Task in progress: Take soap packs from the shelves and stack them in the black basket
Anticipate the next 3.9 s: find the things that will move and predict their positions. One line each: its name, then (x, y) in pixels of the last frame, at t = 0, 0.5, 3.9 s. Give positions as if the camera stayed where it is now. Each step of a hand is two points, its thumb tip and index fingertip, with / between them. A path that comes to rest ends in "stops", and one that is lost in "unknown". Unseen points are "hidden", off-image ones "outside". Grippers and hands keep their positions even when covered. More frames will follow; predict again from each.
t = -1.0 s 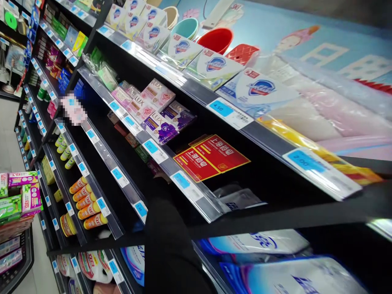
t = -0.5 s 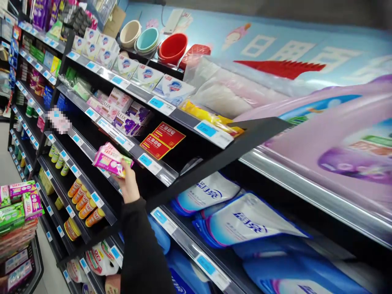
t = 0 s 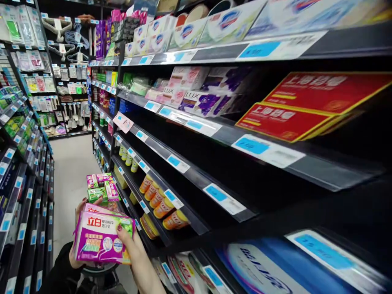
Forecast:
purple soap pack: (103, 235) (89, 255) (151, 243)
right hand: (119, 223)/(120, 212) outside/(103, 227) (136, 247)/(132, 240)

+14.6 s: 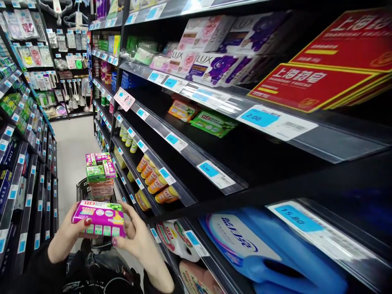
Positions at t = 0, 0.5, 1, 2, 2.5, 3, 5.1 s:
purple soap pack: (99, 217) (103, 227) (121, 224) hidden hidden (89, 214) hidden
green soap pack: (213, 123) (213, 123) (213, 123) (213, 123) (213, 123) (186, 156) (90, 219)
left hand: (90, 214)/(87, 204) (91, 248)/(84, 201) (126, 236)/(115, 200) unknown
right hand: (115, 243)/(117, 202) (116, 247)/(120, 203) (131, 222)/(118, 189) (164, 163)/(167, 146) unknown

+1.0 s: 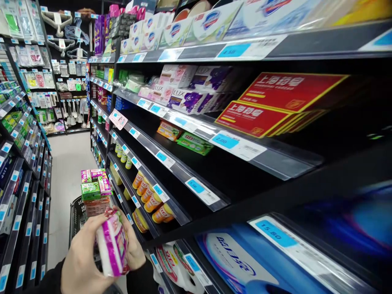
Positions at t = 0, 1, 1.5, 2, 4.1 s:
purple soap pack: (113, 243) hidden hidden (82, 234) hidden
green soap pack: (195, 143) (195, 143) (195, 143) (173, 174) (82, 240)
right hand: (123, 241)/(111, 206) (153, 180)/(156, 165) unknown

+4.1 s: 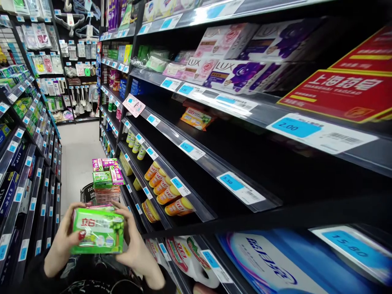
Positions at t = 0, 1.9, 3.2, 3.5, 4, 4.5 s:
green soap pack: (98, 231) (97, 219) (89, 244) (91, 244) (96, 244) (100, 244)
orange soap pack: (196, 118) (141, 177) (108, 230) (95, 239) (100, 252) (97, 271)
left hand: (84, 230)/(85, 210) (86, 205)/(92, 205) (90, 222)/(103, 227) (92, 230)/(97, 228) (80, 232)/(91, 226) (88, 259)/(91, 227)
right hand: (109, 253)/(113, 215) (154, 174)/(151, 172) (112, 250)/(118, 217) (89, 266)/(100, 219) (103, 290)/(111, 227) (109, 257)/(112, 233)

